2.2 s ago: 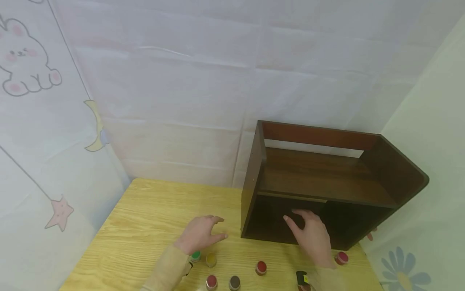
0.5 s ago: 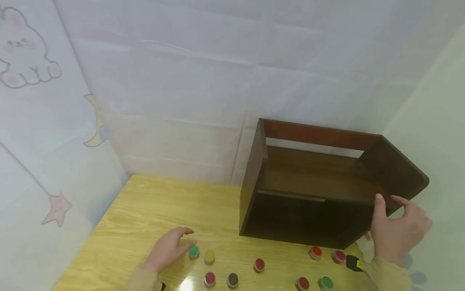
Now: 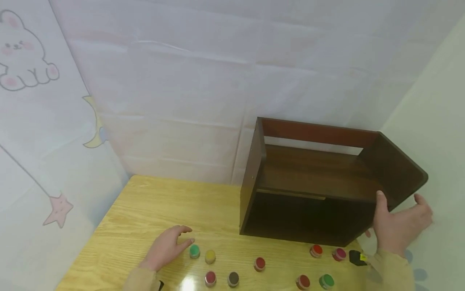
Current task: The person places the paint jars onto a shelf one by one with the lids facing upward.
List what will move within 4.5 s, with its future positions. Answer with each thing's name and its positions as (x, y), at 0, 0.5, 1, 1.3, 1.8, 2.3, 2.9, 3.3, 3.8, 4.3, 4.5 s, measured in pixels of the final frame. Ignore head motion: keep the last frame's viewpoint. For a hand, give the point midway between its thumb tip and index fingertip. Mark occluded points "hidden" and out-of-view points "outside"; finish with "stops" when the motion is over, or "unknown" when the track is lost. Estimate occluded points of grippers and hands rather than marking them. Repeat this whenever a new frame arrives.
paint jar with light green lid: (195, 251) (195, 251) (194, 252) (194, 252) (194, 251) (194, 251) (199, 245) (204, 238) (213, 227) (219, 207) (224, 197)
left hand: (197, 238) (203, 248) (205, 259) (200, 258) (203, 256) (204, 256) (207, 248) (212, 239) (222, 229) (229, 208) (234, 198)
right hand: (407, 192) (405, 191) (400, 197) stops

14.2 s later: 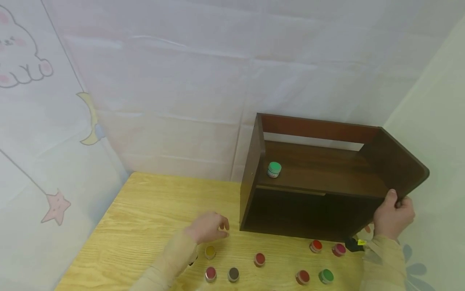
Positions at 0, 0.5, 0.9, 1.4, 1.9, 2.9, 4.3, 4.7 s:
paint jar with yellow lid: (210, 252) (210, 252) (210, 252) (210, 252) (212, 250) (219, 228) (242, 204) (256, 198)
left hand: (232, 235) (226, 247) (221, 254) (216, 256) (216, 257) (227, 233) (253, 212) (269, 208)

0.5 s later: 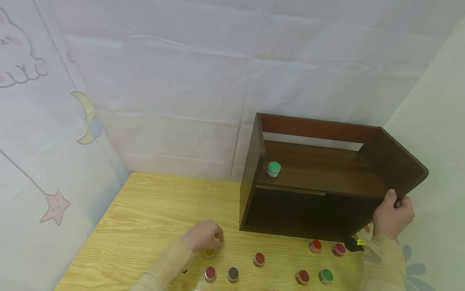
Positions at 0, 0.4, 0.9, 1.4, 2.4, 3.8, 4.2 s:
paint jar with yellow lid: (209, 252) (209, 252) (210, 252) (212, 250) (218, 227) (241, 204) (256, 198)
left hand: (226, 247) (220, 254) (215, 256) (215, 257) (227, 233) (253, 212) (268, 207)

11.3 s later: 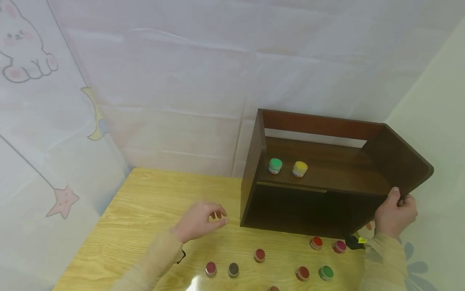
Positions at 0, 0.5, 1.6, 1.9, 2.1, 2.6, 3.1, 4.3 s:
paint jar with crimson lid: (211, 268) (211, 268) (211, 268) (211, 268) (212, 268) (212, 258) (215, 254) (225, 243)
left hand: (231, 222) (223, 254) (217, 273) (218, 274) (219, 275) (221, 266) (225, 260) (233, 249)

